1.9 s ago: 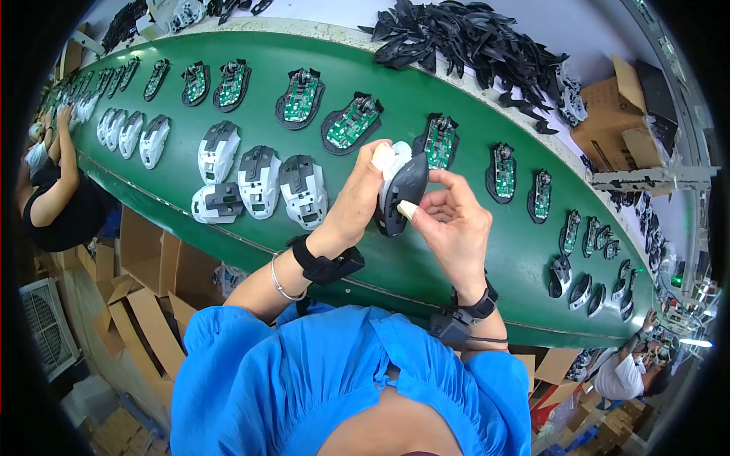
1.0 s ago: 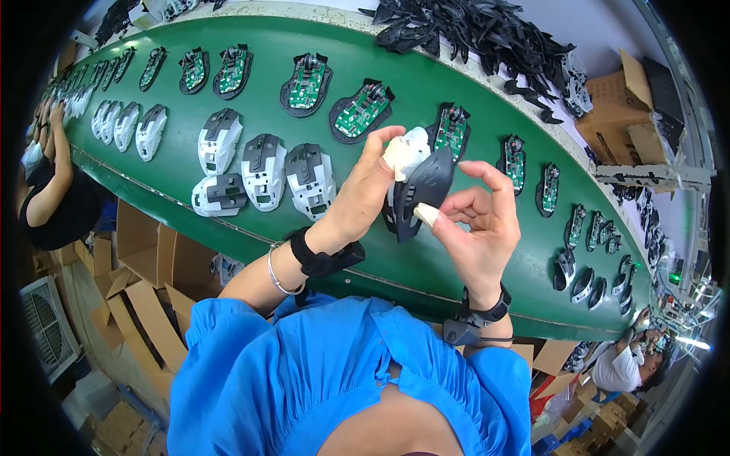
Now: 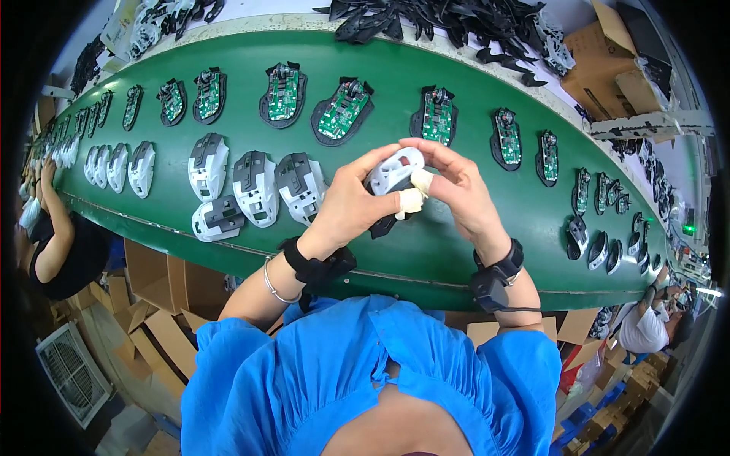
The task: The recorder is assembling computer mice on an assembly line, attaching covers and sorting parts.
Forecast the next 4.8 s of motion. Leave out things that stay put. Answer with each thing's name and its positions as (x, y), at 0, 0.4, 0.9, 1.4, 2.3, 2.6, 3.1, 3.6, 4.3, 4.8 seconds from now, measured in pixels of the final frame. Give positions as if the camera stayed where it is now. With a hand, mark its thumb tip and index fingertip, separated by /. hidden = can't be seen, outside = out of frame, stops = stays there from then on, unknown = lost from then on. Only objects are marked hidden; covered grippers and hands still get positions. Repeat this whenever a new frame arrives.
white and grey mouse shell: (394, 180) (395, 188) (408, 192) (445, 210) (535, 229) (553, 233) stops
white and grey mouse shell: (301, 186) (301, 186) (301, 186) (301, 186) (265, 175) (300, 190) (313, 171) (310, 173) (328, 205) (321, 253)
black mouse side cover: (396, 205) (390, 213) (404, 206) (430, 219) hidden hidden hidden hidden hidden hidden
black mouse side cover: hidden hidden hidden hidden (527, 79) (454, 176) (380, 187) (346, 178) (359, 226) (363, 255)
left hand: (413, 202)/(402, 148) (415, 207)/(402, 169) (391, 232)/(387, 168) (400, 255)/(405, 182) (277, 199)/(249, 147) (300, 218)/(308, 177) (305, 149)/(307, 131) (311, 147)/(314, 128) (330, 255)/(337, 191) (327, 304)/(341, 198)
right hand: (416, 179)/(406, 143) (417, 193)/(408, 155) (413, 211)/(405, 162) (447, 225)/(456, 188) (530, 78)/(527, 85) (449, 188)/(461, 185) (380, 204)/(377, 191) (349, 180)/(358, 163) (370, 213)/(367, 168) (332, 300)/(314, 209)

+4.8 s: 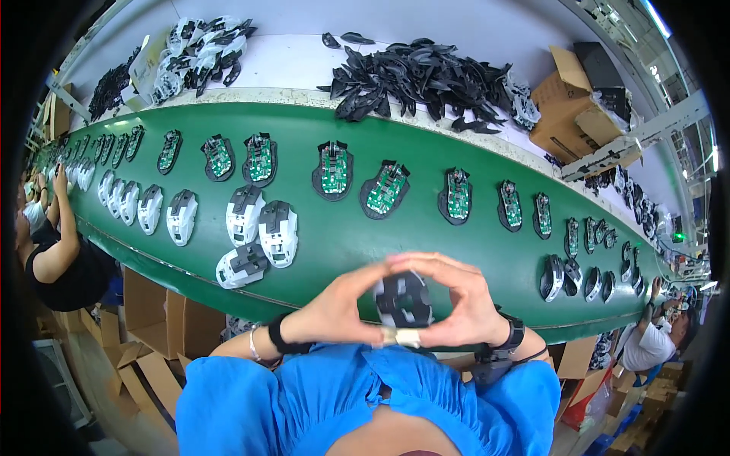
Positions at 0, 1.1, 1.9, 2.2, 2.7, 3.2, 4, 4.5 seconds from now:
white and grey mouse shell: (401, 300) (320, 243) (320, 241) (326, 257) (328, 233) (322, 232) (337, 254) (354, 263)
black mouse side cover: hidden (380, 74) (366, 217) (369, 243) (340, 232) (332, 243) (342, 271) (357, 275)
left hand: (388, 346)/(399, 262) (319, 228)/(347, 225) (325, 244)/(342, 206) (324, 244)/(355, 226) (315, 215)/(342, 205) (335, 234)/(333, 211) (349, 280)/(350, 228) (351, 296)/(353, 254)
right hand: (404, 337)/(396, 268) (382, 86)/(384, 79) (401, 224)/(406, 208) (382, 241)/(383, 232) (360, 233)/(369, 221) (353, 247)/(353, 233) (360, 266)/(349, 229) (362, 279)/(355, 246)

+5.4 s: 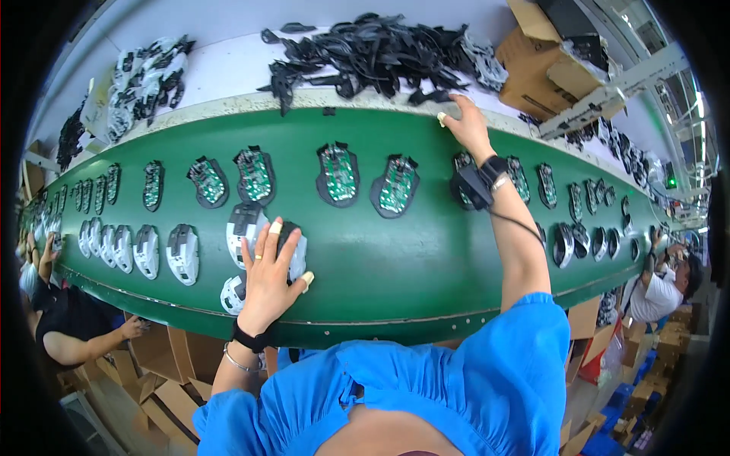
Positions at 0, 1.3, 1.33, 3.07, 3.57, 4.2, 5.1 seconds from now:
white and grey mouse shell: (290, 251) (300, 254) (298, 254) (289, 267) (295, 272) (321, 272) (273, 244)
black mouse side cover: (439, 97) (324, 257) (322, 256) hidden hidden hidden hidden
black mouse side cover: hidden hidden hidden hidden (344, 73) (296, 205) (263, 253)
left hand: (303, 278)/(295, 233) (291, 239)/(288, 226) (292, 239)/(286, 225) (270, 238)/(312, 231) (285, 272)/(307, 246) (321, 303)/(307, 239) (232, 231)/(277, 212)
right hand: (447, 116)/(454, 97) (328, 265)/(334, 259) (327, 264)/(332, 259) (296, 294)/(273, 242) (341, 77)/(339, 73) (316, 214)/(316, 192) (281, 255)/(277, 238)

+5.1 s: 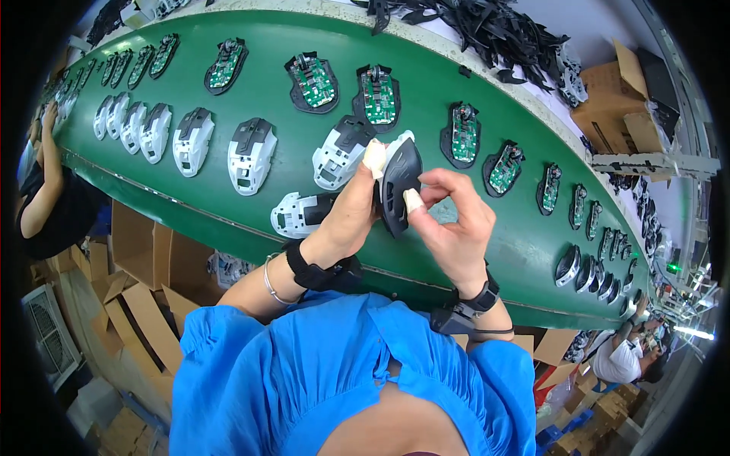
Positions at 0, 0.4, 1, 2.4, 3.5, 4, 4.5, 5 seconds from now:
white and grey mouse shell: (388, 177) (399, 175) (407, 203) (414, 229) (540, 259) stops
white and grey mouse shell: (341, 152) (341, 152) (341, 152) (341, 152) (341, 152) (341, 152) (344, 176) (351, 155)
white and grey mouse shell: (303, 214) (303, 214) (303, 214) (303, 214) (292, 142) (275, 128) stops
white and grey mouse shell: (251, 156) (251, 156) (251, 156) (251, 156) (251, 156) (216, 145) (221, 152) (221, 152)
black mouse side cover: (400, 186) (403, 185) (409, 218) (424, 248) hidden hidden hidden hidden
black mouse side cover: hidden hidden hidden hidden (487, 65) (506, 99) (440, 200) (369, 175)
left hand: (366, 146)/(403, 145) (403, 190)/(393, 152) (414, 225)/(417, 177) (402, 269)/(412, 233) (295, 165)/(275, 121) (267, 161)/(263, 111) (353, 187)/(338, 145) (347, 138)/(345, 121)
right hand: (420, 195)/(434, 177) (411, 215)/(426, 185) (432, 220)/(429, 167) (432, 258)/(435, 222) (487, 80)/(493, 63) (505, 99)/(501, 100) (442, 198)/(435, 184) (363, 193)/(373, 183)

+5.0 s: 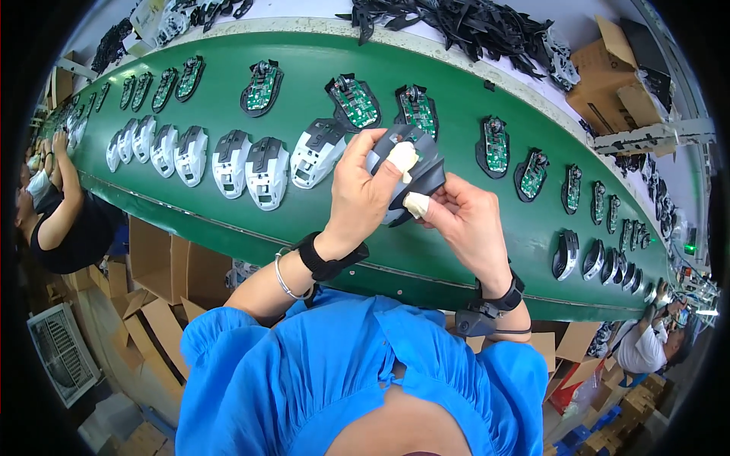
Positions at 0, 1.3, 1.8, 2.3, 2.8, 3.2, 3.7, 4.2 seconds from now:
white and grey mouse shell: (401, 171) (446, 261) (364, 191) (359, 195) (303, 172) (346, 228) (343, 169) (340, 168)
black mouse side cover: hidden hidden hidden (429, 29) (405, 129) (395, 224) (419, 186) (368, 186)
left hand: (402, 156)/(395, 140) (404, 294)/(434, 199) (371, 192)/(388, 175) (369, 198)/(384, 179) (304, 163)/(364, 148) (359, 223)/(400, 195) (347, 157)/(370, 143) (346, 158)/(366, 145)
right hand: (417, 206)/(423, 196) (413, 294)/(448, 216) (435, 33)/(445, 23) (441, 39)/(452, 36) (414, 139)/(410, 123) (410, 234)/(410, 222) (420, 194)/(441, 175) (378, 192)/(393, 184)

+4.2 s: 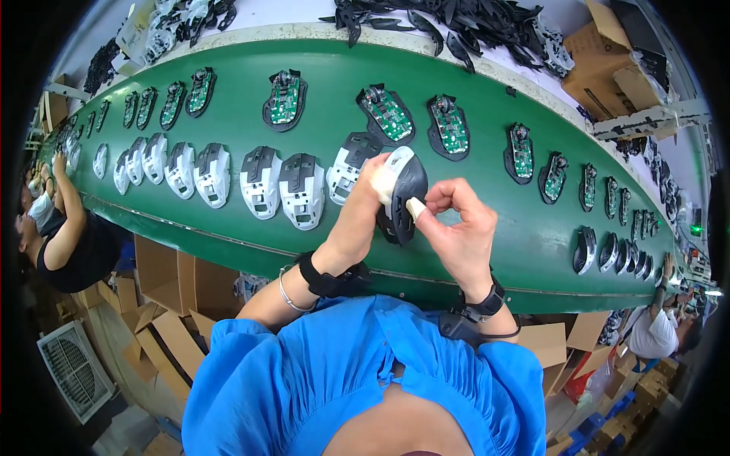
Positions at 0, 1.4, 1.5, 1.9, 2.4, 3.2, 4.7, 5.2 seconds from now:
white and grey mouse shell: (390, 188) (434, 239) (484, 216) (557, 228) stops
white and grey mouse shell: (351, 166) (351, 166) (351, 166) (351, 166) (365, 160) (352, 177) (352, 145) (336, 285)
white and grey mouse shell: (301, 190) (301, 190) (301, 190) (254, 163) stops
white and grey mouse shell: (260, 181) (260, 181) (260, 181) (224, 169) stops
black mouse side cover: (407, 199) (429, 254) (473, 222) hidden hidden hidden hidden hidden
black mouse side cover: hidden hidden hidden hidden (450, 47) (435, 188) (376, 144) (360, 294)
left hand: (384, 173)/(398, 156) (411, 273)/(418, 206) (399, 254)/(404, 175) (293, 208)/(284, 147) (371, 183)/(346, 127) (348, 201)/(342, 155) (356, 198)/(349, 138) (329, 317)/(345, 252)
right hand: (417, 205)/(432, 196) (442, 252)/(451, 212) (489, 235)/(511, 213) (513, 138)/(530, 122) (462, 39)/(469, 39) (448, 219)/(458, 198) (363, 168)/(401, 114) (317, 327)/(310, 232)

